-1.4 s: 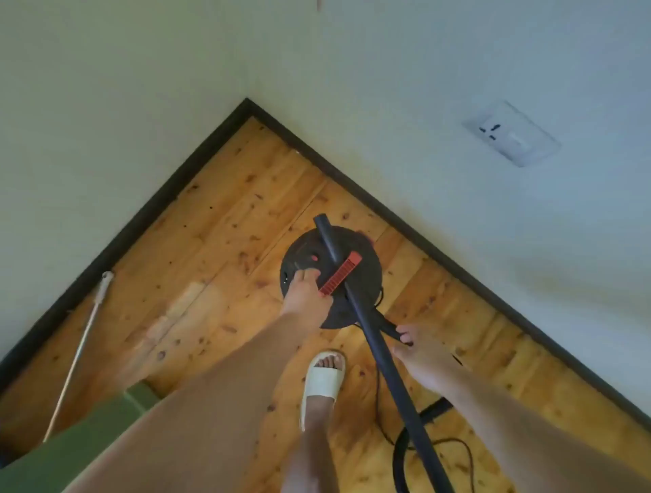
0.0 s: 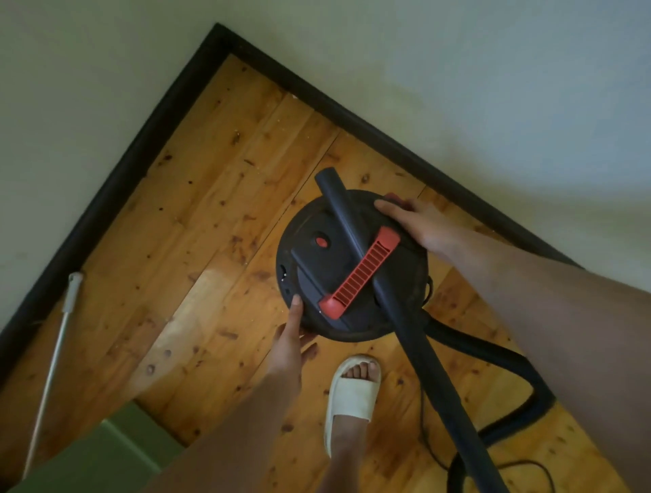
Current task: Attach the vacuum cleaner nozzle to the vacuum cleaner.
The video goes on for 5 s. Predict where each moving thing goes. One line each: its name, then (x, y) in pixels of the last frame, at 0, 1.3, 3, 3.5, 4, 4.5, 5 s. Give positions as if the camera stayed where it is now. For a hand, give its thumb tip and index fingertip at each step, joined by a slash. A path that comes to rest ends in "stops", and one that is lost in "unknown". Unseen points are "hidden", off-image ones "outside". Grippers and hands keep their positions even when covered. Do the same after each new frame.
black and red vacuum cleaner canister: (352, 265) hidden outside outside outside outside outside
black vacuum nozzle wand with hose: (403, 321) hidden outside outside outside outside outside

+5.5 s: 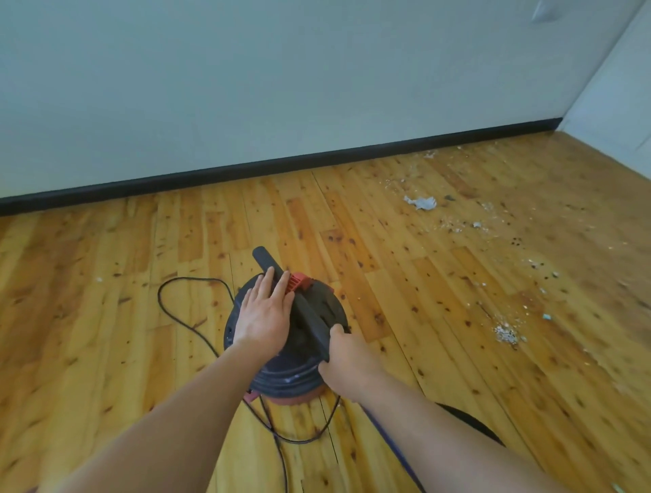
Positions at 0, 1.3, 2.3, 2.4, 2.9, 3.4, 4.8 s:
black and red vacuum cleaner canister: (287, 341) (299, 363) hidden hidden hidden hidden (277, 363)
black vacuum nozzle wand with hose: (321, 333) (416, 383) hidden hidden hidden hidden (407, 449)
left hand: (288, 289)/(283, 267) (298, 303)/(284, 282) unknown
right hand: (322, 357)/(331, 341) (453, 462)/(459, 442) unknown

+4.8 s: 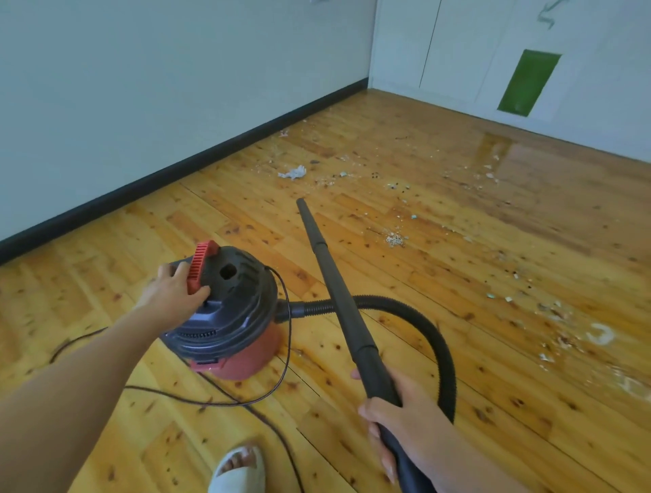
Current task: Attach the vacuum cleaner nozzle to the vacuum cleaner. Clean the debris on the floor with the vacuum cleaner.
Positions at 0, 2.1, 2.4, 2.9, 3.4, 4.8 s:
black and red vacuum cleaner canister: (222, 310) (216, 335) (216, 335) (216, 335) (217, 317) (350, 420)
black vacuum nozzle wand with hose: (340, 295) (470, 445) (479, 471) (380, 367) (360, 310) outside
left hand: (209, 284)/(190, 272) (362, 469)/(365, 462) (424, 429)/(424, 429) (322, 372)/(323, 363) (206, 253)/(187, 248) (392, 357)/(370, 384)
right hand: (352, 406)/(349, 377) (545, 436)/(589, 461) (553, 491)/outside (413, 398)/(422, 434) (404, 349)/(416, 385) outside

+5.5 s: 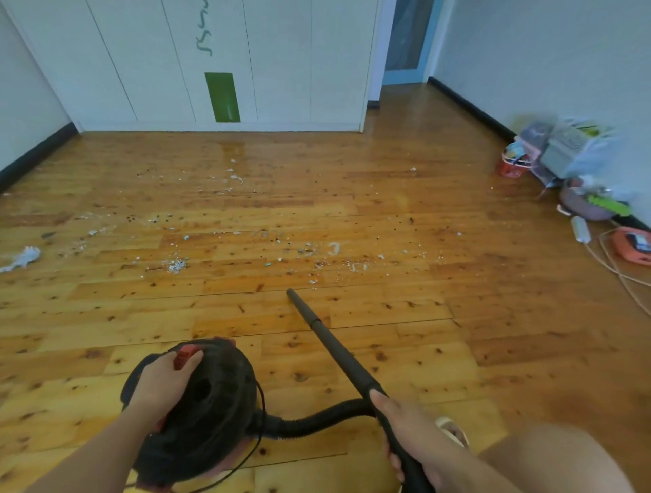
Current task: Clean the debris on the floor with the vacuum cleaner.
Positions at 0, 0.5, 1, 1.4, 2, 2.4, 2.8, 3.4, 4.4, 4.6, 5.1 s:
black and red vacuum cleaner canister: (193, 412) (206, 402) (237, 476) (250, 487) (268, 476) (271, 470) (283, 442) (278, 435) (279, 424) stops
black vacuum nozzle wand with hose: (338, 351) (311, 326) (376, 401) (401, 408) (428, 425) (428, 400) (447, 398) (422, 354) (384, 344) (384, 344) (395, 325)
left hand: (199, 353)/(192, 370) (203, 340)/(203, 365) (233, 404)/(231, 443) (250, 415)/(255, 450) (266, 441)/(249, 434) (274, 429)/(279, 440) (290, 397)/(298, 427) (276, 388)/(282, 412) (279, 366)/(280, 375) stops
right hand: (374, 391)/(373, 418) (327, 374)/(331, 398) (413, 451)/(426, 492) (425, 469)/outside (459, 485)/(456, 481) (442, 460)/(445, 465) (468, 458)/(471, 467) (436, 404)/(437, 402) (405, 393)/(410, 389) (409, 394)/(412, 389) (411, 367)/(414, 360)

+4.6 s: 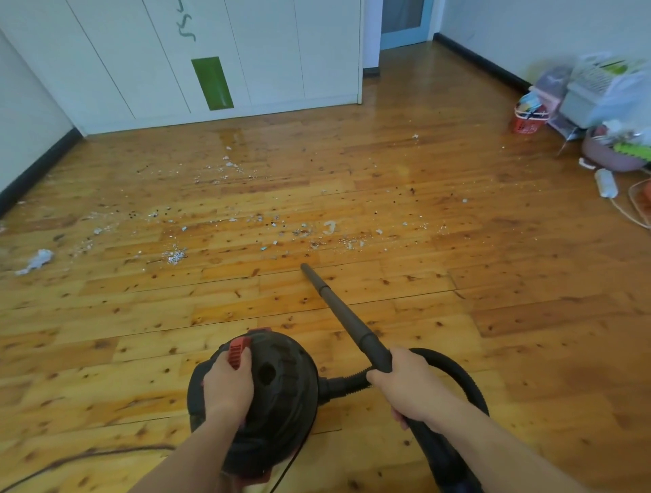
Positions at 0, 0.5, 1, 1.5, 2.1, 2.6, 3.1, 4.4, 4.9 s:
black and red vacuum cleaner canister: (254, 404) (256, 400) (256, 398) (262, 386) (264, 381) (266, 378) (264, 379) (258, 376) (253, 361)
black vacuum nozzle wand with hose: (348, 318) (361, 299) (394, 299) (427, 296) (454, 288) (453, 284) (381, 285) (298, 286) (293, 278)
left hand: (244, 347)/(248, 359) (245, 343)/(248, 357) (248, 342)/(247, 355) (256, 338)/(253, 342) (258, 335)/(259, 344) (258, 333)/(263, 341) (256, 332)/(261, 339) (252, 332)/(250, 339) (249, 315)/(241, 324)
right hand: (372, 369)/(378, 364) (376, 341)/(383, 333) (408, 345)/(414, 346) (440, 338)/(446, 342) (469, 325)/(477, 330) (456, 321)/(461, 326) (391, 331)/(394, 330) (317, 326)/(322, 317) (316, 319)/(320, 313)

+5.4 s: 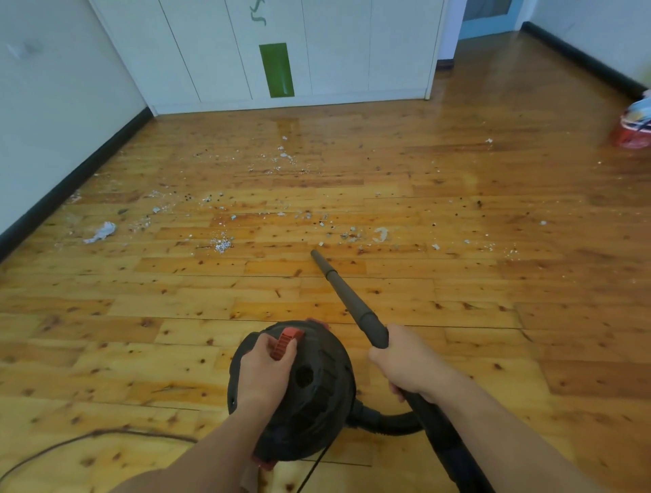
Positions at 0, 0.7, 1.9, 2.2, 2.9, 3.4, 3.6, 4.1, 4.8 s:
black and red vacuum cleaner canister: (292, 390) (294, 383) (294, 378) (294, 377) (293, 377) (292, 380) stops
black vacuum nozzle wand with hose: (352, 302) (355, 293) (333, 290) (335, 285) (345, 282) (382, 294) (391, 295) (400, 291) (436, 294)
right hand: (369, 347)/(375, 338) (367, 334)/(374, 327) (340, 330)/(351, 314) (343, 325)/(352, 314) (349, 321)/(359, 313) (387, 337)/(395, 333) (402, 341)/(410, 334) (414, 335)/(422, 330) (443, 332)/(447, 332)

